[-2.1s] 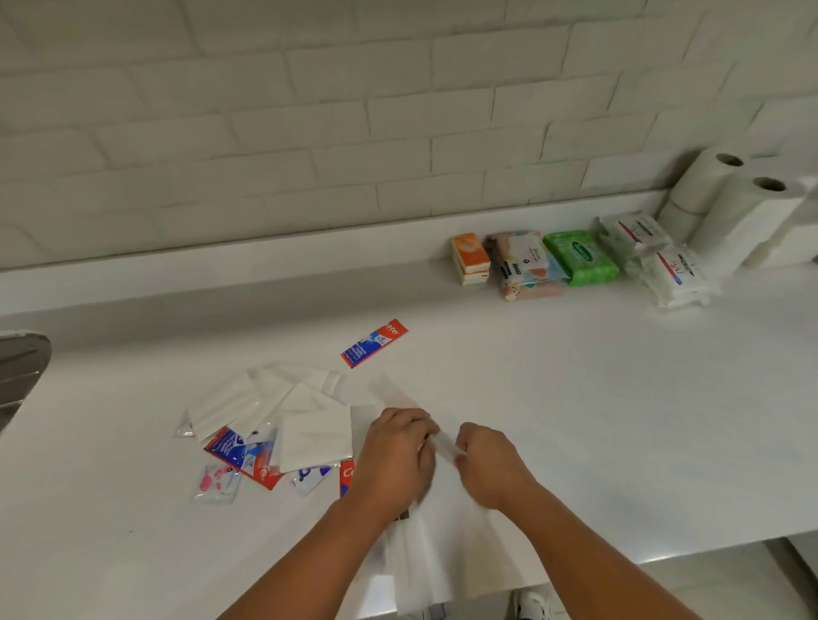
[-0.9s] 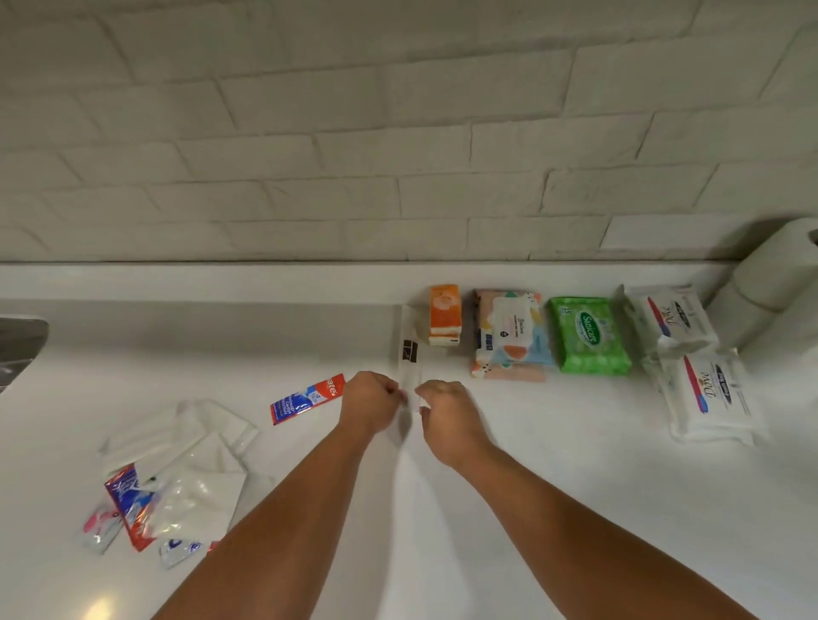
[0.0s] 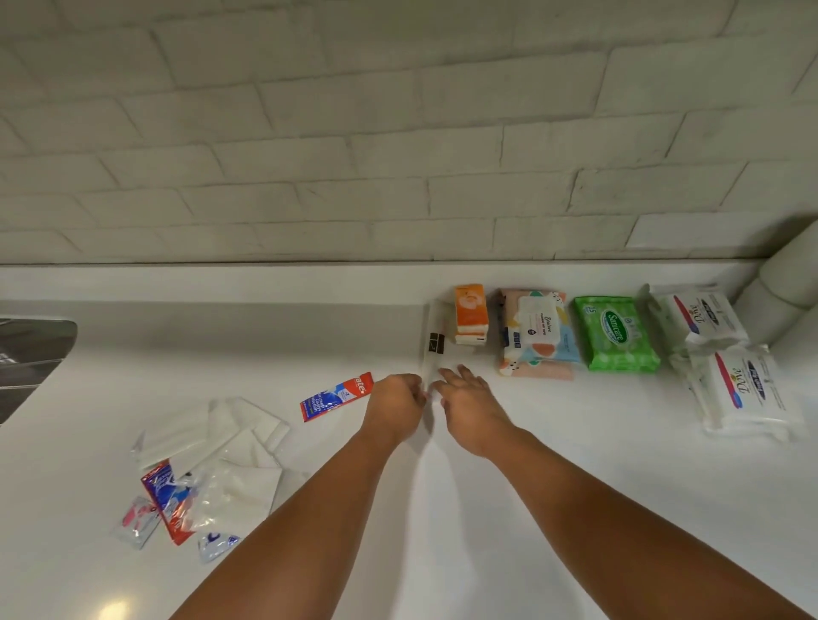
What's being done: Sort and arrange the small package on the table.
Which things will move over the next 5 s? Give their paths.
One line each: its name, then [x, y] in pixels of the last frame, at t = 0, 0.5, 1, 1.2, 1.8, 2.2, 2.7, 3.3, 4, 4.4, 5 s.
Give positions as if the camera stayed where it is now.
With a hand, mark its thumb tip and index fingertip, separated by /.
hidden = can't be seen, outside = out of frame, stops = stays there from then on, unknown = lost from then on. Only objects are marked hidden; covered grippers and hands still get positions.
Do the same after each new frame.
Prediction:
toothbrush in clear wrapper: outside outside [303, 599] [299, 606] [339, 504] [374, 421] [408, 354] [419, 348] stops
left hand: [419, 392]/[419, 402] [301, 439]/[308, 423] [248, 576]/[257, 555] [261, 596]/[271, 574] [286, 585]/[242, 600] [342, 463]/[342, 476] [397, 374]/[377, 388] [411, 364]/[400, 374] [391, 370]/[390, 355] [319, 441]/[328, 416] [266, 539]/[260, 521]
right hand: [452, 400]/[431, 380] [344, 448]/[351, 428] [266, 617]/[292, 602] outside [308, 529]/[312, 541] [359, 435]/[359, 440] [424, 390]/[434, 361] [427, 386]/[430, 356] [408, 388]/[420, 356] [330, 472]/[343, 440] [250, 602]/[282, 588]

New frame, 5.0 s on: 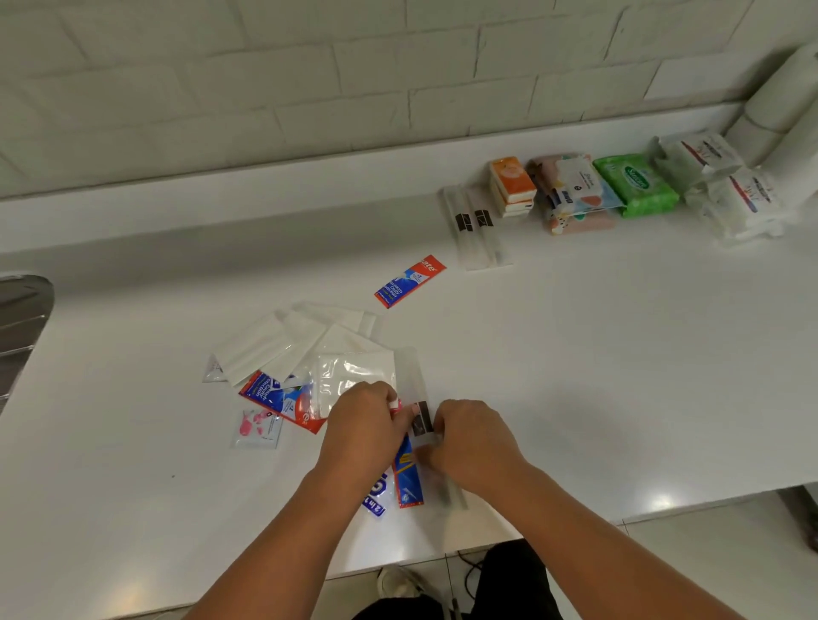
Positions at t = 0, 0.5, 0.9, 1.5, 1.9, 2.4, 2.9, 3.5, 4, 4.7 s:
toothbrush in clear wrapper: [422, 422] [437, 380] [450, 297] [473, 219] [446, 232] [425, 230] [415, 237] [439, 229] stops
red and blue Colgate sachet: [409, 281] [409, 281] [409, 281] [432, 264] [410, 272] [378, 278] [380, 261] [372, 286] [372, 286] [380, 283]
left hand: [414, 398]/[393, 391] [428, 369]/[420, 386] [442, 307]/[438, 324] [421, 266]/[427, 263] [418, 291]/[412, 279] [384, 301]/[376, 288] [403, 285]/[398, 267] [460, 262]/[447, 238] [463, 265]/[452, 232] [409, 307]/[388, 291]
right hand: [419, 450]/[439, 434] [433, 401]/[448, 412] [446, 339]/[451, 348] [482, 267]/[477, 280] [458, 271]/[451, 277] [437, 260]/[448, 266] [439, 266]/[449, 270] [479, 268]/[475, 249] [480, 263]/[473, 244] [467, 298]/[453, 283]

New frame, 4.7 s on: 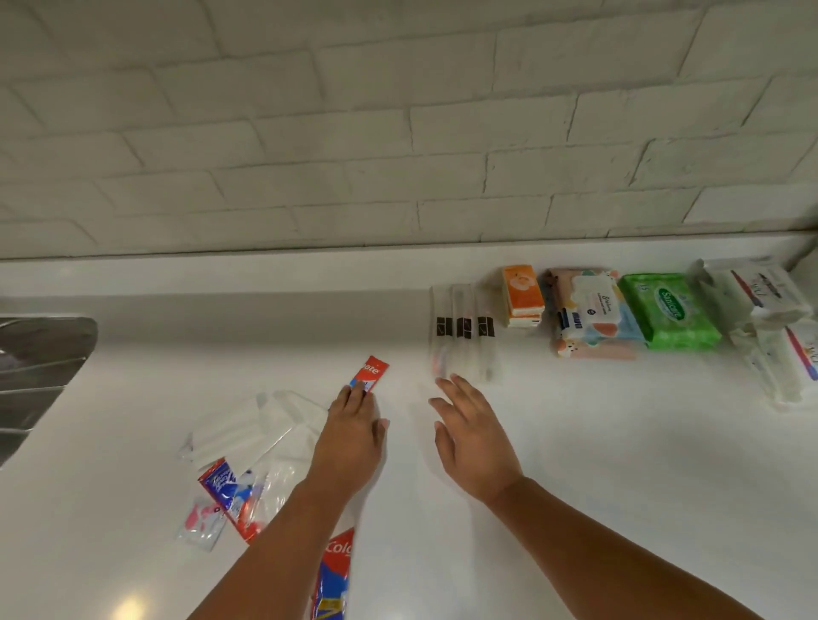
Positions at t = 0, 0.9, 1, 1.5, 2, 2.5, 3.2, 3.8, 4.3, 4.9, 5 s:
red and blue Colgate sachet: [363, 382] [362, 519] [367, 517] [382, 513] stops
white square packet in clear plastic: [284, 490] [284, 490] [290, 549] [283, 535] [291, 508] [356, 393] [393, 311] stops
white square packet in clear plastic: hidden hidden hidden hidden [328, 512] [328, 512] [328, 512] [328, 512] [328, 512] [330, 492] [330, 490]
left hand: [382, 417]/[369, 392] [315, 530]/[337, 500] [294, 521]/[306, 492] [282, 554]/[292, 487] [290, 493]/[289, 482] [336, 400]/[336, 384] [379, 324]/[373, 334] [383, 320]/[375, 327] [356, 325]/[358, 329] [285, 503]/[293, 457] [281, 521]/[294, 460]
right hand: [441, 422]/[432, 400] [377, 549]/[384, 519] [359, 551]/[373, 520] [295, 558]/[309, 496] [307, 499]/[314, 496] [369, 386]/[379, 395] [413, 319]/[405, 315] [396, 325]/[409, 313] [377, 337]/[378, 324] [293, 490]/[308, 452] [290, 510]/[306, 462]

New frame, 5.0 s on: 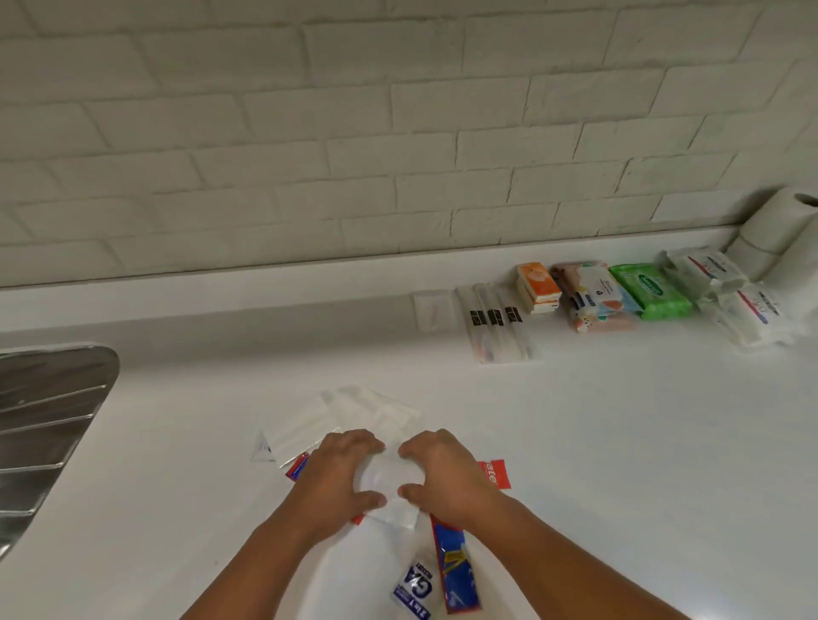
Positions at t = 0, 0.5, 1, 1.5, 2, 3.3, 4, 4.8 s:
white square packet in clear plastic: [390, 486] [390, 491] [412, 409] [433, 330] [432, 310] stops
white square packet in clear plastic: [390, 456] [390, 456] [390, 456] [390, 456] hidden [397, 454] [393, 467] [425, 372]
left hand: [387, 496]/[385, 441] [381, 483]/[383, 457] [384, 389]/[371, 366] [415, 344]/[418, 348] [421, 323]/[421, 333] [393, 402]/[392, 385] [390, 468]/[377, 435] [407, 395]/[407, 395]
right hand: [398, 482]/[398, 441] [393, 479]/[391, 463] [433, 405]/[426, 416] [458, 335]/[449, 334] [455, 320]/[452, 309] [410, 414]/[416, 398] [409, 452]/[410, 447] [445, 378]/[443, 381]

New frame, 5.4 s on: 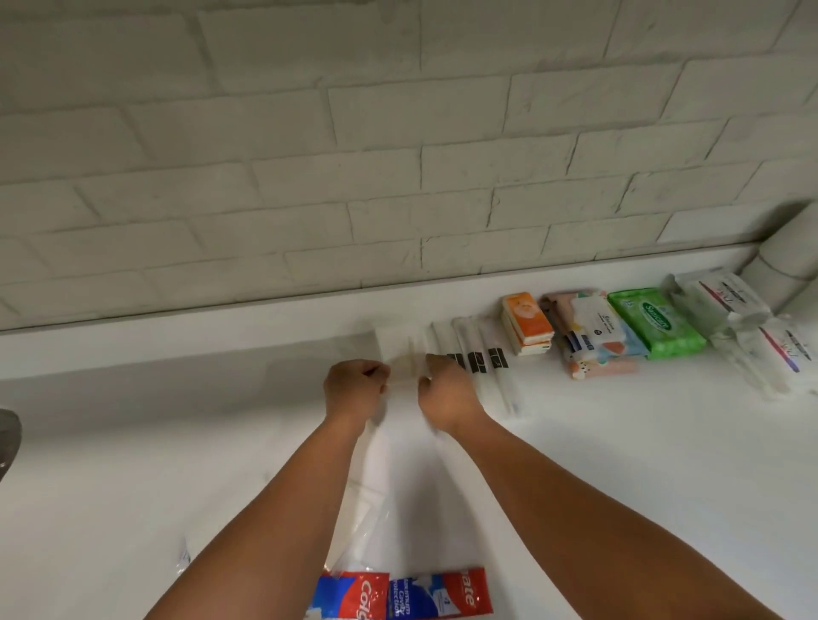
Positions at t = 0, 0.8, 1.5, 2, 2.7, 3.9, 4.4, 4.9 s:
white square packet in clear plastic: hidden hidden hidden [248, 542] [267, 557] [422, 348] [405, 345] [406, 349]
left hand: [384, 370]/[388, 383] [391, 361]/[390, 377] [292, 466]/[296, 449] [249, 560]/[235, 521] [241, 530]/[253, 522] [396, 368]/[396, 386] [394, 362]/[396, 369] [392, 361]/[390, 368]
right hand: [426, 376]/[425, 365] [428, 375]/[425, 368] [341, 472]/[343, 448] [269, 565]/[279, 530] [290, 518]/[297, 502] [442, 360]/[445, 364] [435, 363]/[432, 349] [433, 371]/[428, 369]

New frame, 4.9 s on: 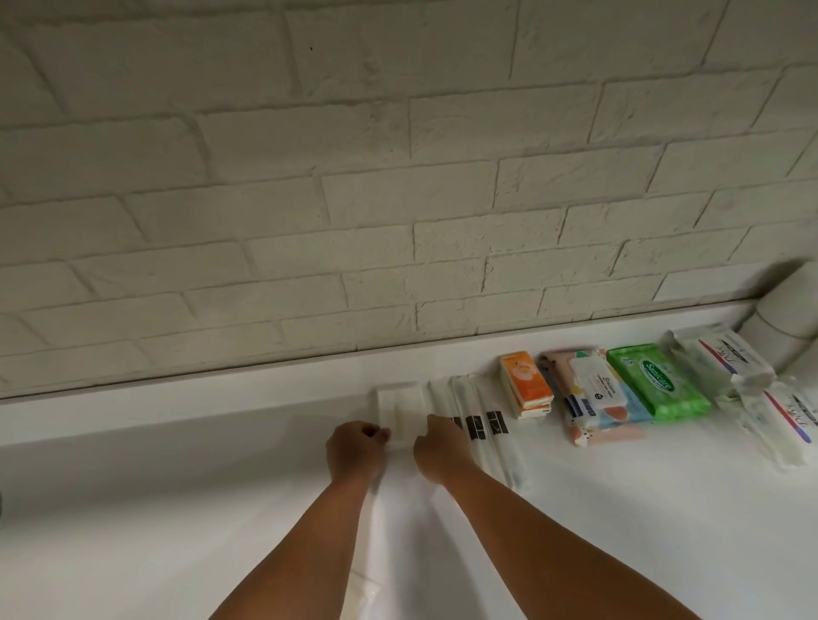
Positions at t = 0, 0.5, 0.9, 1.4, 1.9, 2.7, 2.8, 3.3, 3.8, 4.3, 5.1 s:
white square packet in clear plastic: hidden hidden [314, 617] outside outside outside outside [354, 536] [389, 432] [396, 418] [411, 427]
left hand: [387, 429]/[385, 436] [365, 459]/[374, 456] [297, 579]/[299, 555] outside/[248, 577] outside/[262, 596] [261, 590]/[259, 601] [268, 578]/[268, 578] [332, 556]/[334, 553] [375, 446]/[371, 455] [389, 430]/[384, 441] [349, 499]/[353, 486]
right hand: [429, 441]/[425, 437] [403, 470]/[402, 448] [344, 586]/[350, 549] outside/[306, 596] outside/[306, 597] outside/[281, 613] outside [370, 548]/[361, 545] [424, 447]/[410, 453] [416, 442]/[417, 440] [377, 512]/[377, 479]

